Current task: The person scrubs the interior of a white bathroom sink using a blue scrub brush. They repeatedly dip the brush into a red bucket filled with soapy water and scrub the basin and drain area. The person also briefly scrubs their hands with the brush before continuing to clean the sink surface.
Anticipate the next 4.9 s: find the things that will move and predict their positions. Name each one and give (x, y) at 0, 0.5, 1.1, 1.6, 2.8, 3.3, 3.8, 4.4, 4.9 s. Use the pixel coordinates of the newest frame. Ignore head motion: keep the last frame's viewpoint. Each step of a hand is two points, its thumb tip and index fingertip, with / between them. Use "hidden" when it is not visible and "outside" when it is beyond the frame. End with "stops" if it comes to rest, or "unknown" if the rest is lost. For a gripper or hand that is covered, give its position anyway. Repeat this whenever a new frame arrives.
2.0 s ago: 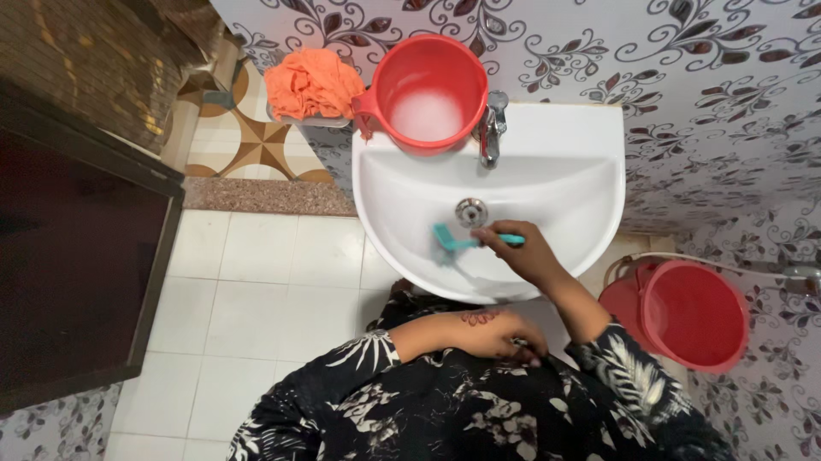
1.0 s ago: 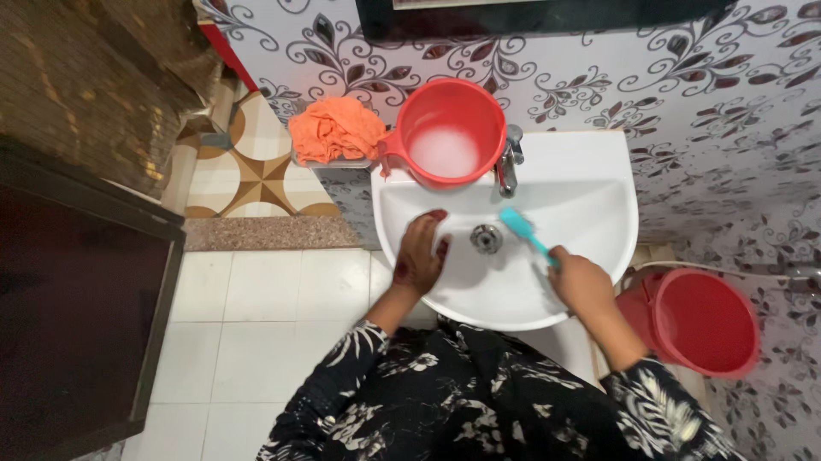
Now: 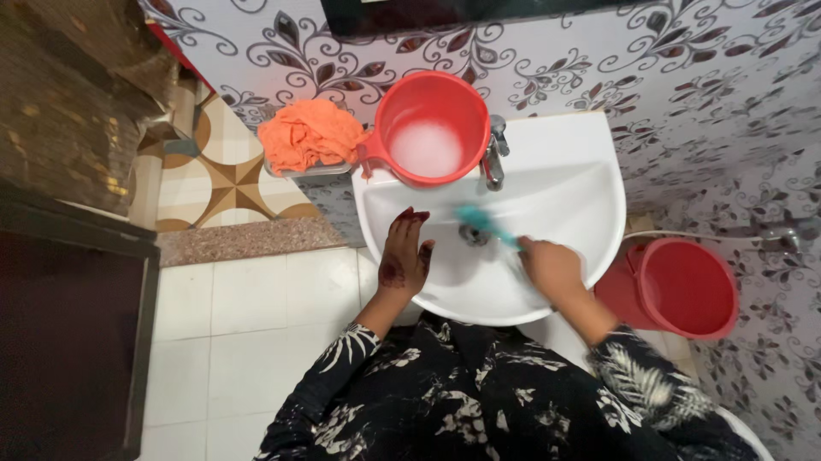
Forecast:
turquoise scrub brush: (496, 232) (442, 236) (461, 227) (573, 204) (525, 242) (501, 243) (498, 265) (464, 249) (471, 257)
right hand: (521, 254)/(520, 244) (467, 261)/(467, 249) (484, 242)/(488, 233) (590, 215)/(593, 212) (544, 262)/(546, 256) (519, 271)/(524, 258) (513, 290)/(511, 276) (487, 276)/(485, 263) (499, 287)/(494, 269)

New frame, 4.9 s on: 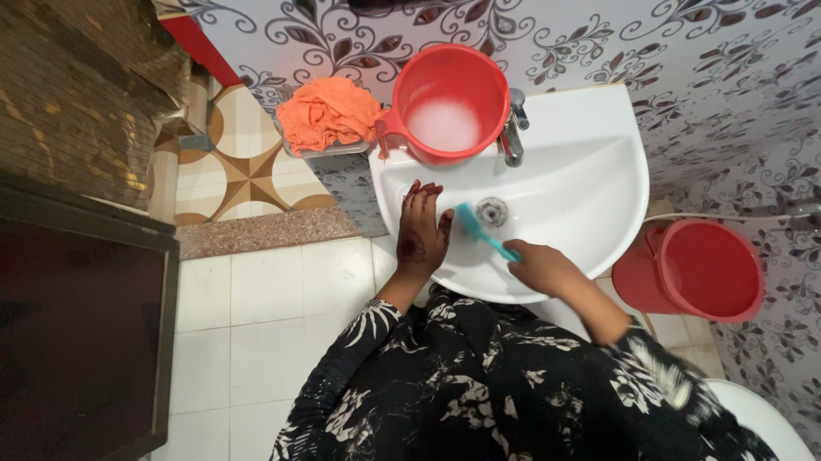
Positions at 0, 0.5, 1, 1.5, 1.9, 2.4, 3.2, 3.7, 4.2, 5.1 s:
turquoise scrub brush: (486, 237) (529, 231) (523, 232) (504, 231) (491, 230) (512, 232) (527, 231) (498, 235) (542, 236) (468, 237)
left hand: (452, 209)/(440, 189) (455, 213)/(447, 193) (452, 210)/(447, 192) (446, 206)/(442, 191) (445, 203)/(440, 190) (446, 206)/(443, 192) (449, 206)/(443, 191) (448, 205)/(444, 190) (486, 269)/(490, 253) (508, 301)/(528, 274)
right hand: (516, 266)/(510, 249) (536, 244)/(542, 232) (521, 222)/(523, 229) (513, 216)/(512, 222) (506, 217)/(498, 225) (502, 239)/(509, 239) (515, 221)/(521, 232) (507, 211)/(503, 223) (537, 253)/(535, 237) (484, 259)/(468, 244)

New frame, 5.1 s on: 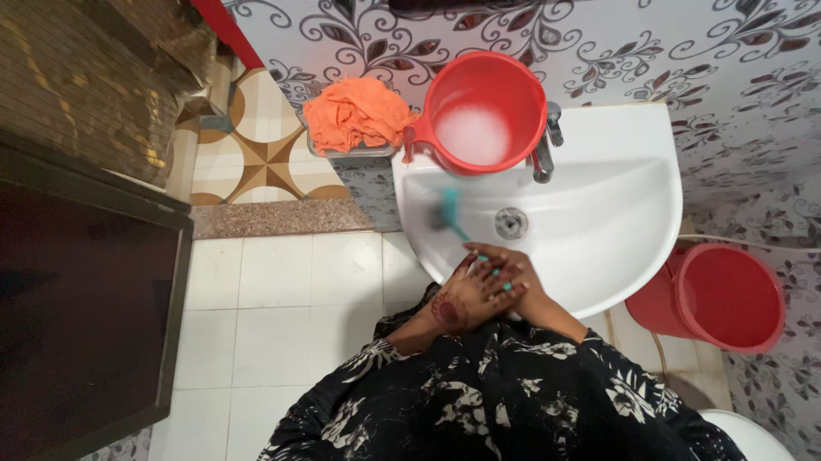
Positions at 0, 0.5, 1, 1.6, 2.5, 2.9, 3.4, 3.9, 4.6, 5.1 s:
turquoise scrub brush: (468, 241) (463, 232) (522, 265) (518, 255) (582, 199) (556, 218) (591, 209) (582, 225) (574, 220) (571, 232)
left hand: (503, 308)/(525, 283) (506, 298)/(530, 284) (508, 299)/(525, 276) (538, 274)/(519, 260) (544, 249)/(545, 224) (530, 248)/(528, 223) (553, 253)/(561, 221) (548, 267)/(555, 234) (562, 245)/(556, 231) (545, 260)/(550, 231)
right hand: (482, 264)/(467, 247) (490, 267)/(473, 240) (511, 307)/(515, 295) (536, 322)/(533, 257) (633, 249)/(639, 231) (615, 233)/(624, 213) (615, 228)/(626, 209) (613, 227)/(620, 209) (621, 228)/(638, 205) (620, 226)/(633, 203)

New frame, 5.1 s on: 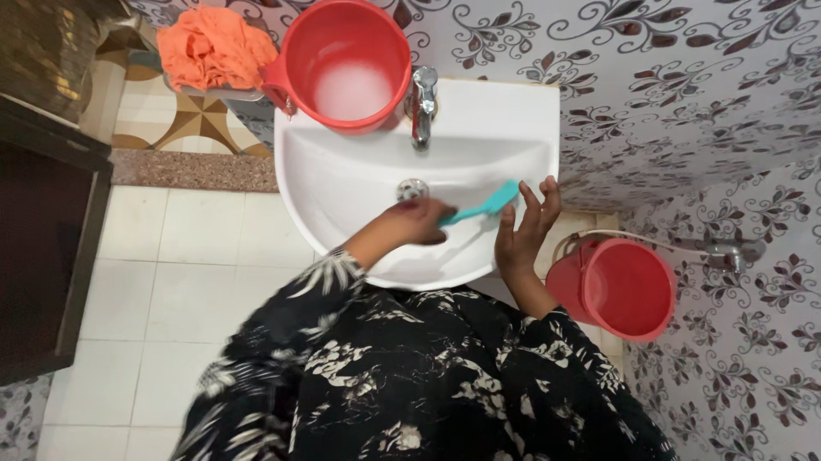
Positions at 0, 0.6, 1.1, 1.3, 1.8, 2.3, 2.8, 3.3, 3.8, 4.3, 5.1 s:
turquoise scrub brush: (472, 211) (421, 227) (432, 203) (436, 201) (438, 217) (399, 208) (388, 220) (427, 213) (455, 227) (444, 202) (456, 199)
left hand: (444, 236)/(454, 209) (410, 245)/(423, 235) (444, 234)/(457, 215) (460, 207)/(448, 188) (425, 163)/(424, 187) (454, 195)/(440, 206) (467, 250)/(451, 240) (466, 194)/(455, 205) (490, 212)/(467, 224) (427, 177)/(434, 195) (434, 185)/(446, 192)
right hand: (507, 206)/(522, 185) (511, 206)/(523, 187) (511, 208)/(519, 190) (511, 209)/(517, 191) (513, 210)/(514, 194) (512, 207)/(511, 195) (512, 206)/(510, 195) (513, 207)/(510, 197) (518, 207)/(514, 195) (518, 204)/(514, 195) (520, 205)/(524, 187)

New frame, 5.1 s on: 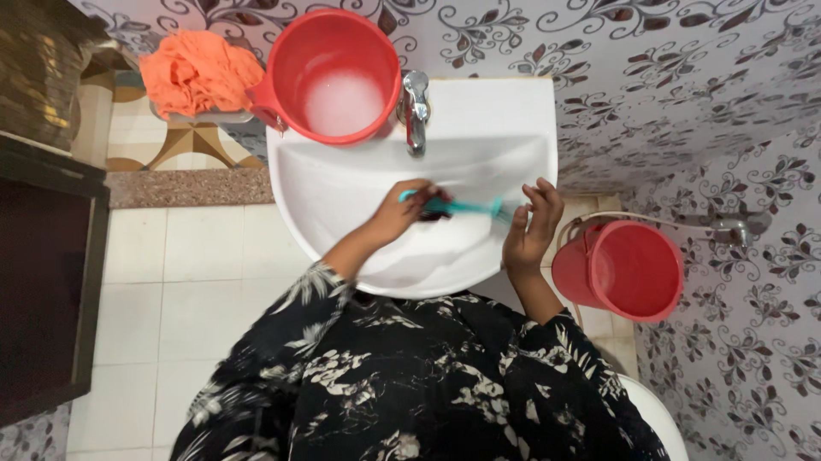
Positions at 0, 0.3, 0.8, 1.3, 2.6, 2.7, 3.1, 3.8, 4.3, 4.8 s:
turquoise scrub brush: (455, 206) (455, 207) (439, 226) (413, 235) (448, 194) (440, 224) (436, 190) (416, 198) (357, 203) (461, 184)
left hand: (433, 193)/(445, 199) (440, 195)/(453, 204) (423, 205)/(433, 214) (403, 199)/(404, 223) (462, 201)/(456, 206) (459, 204)/(444, 221) (451, 203)/(447, 202) (424, 202)/(419, 199) (338, 216)/(346, 204) (436, 222)/(434, 226)

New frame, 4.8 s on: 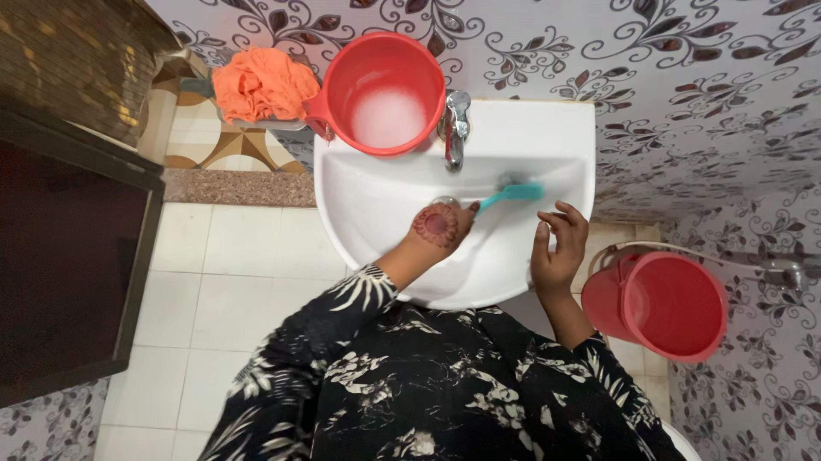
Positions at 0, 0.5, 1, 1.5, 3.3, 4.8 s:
turquoise scrub brush: (491, 201) (474, 203) (371, 198) (406, 203) (458, 209) (433, 231)
left hand: (463, 237)/(460, 240) (445, 218)/(448, 210) (389, 216)/(395, 215) (425, 227)/(431, 227) (437, 225)/(442, 227) (416, 229)/(417, 230)

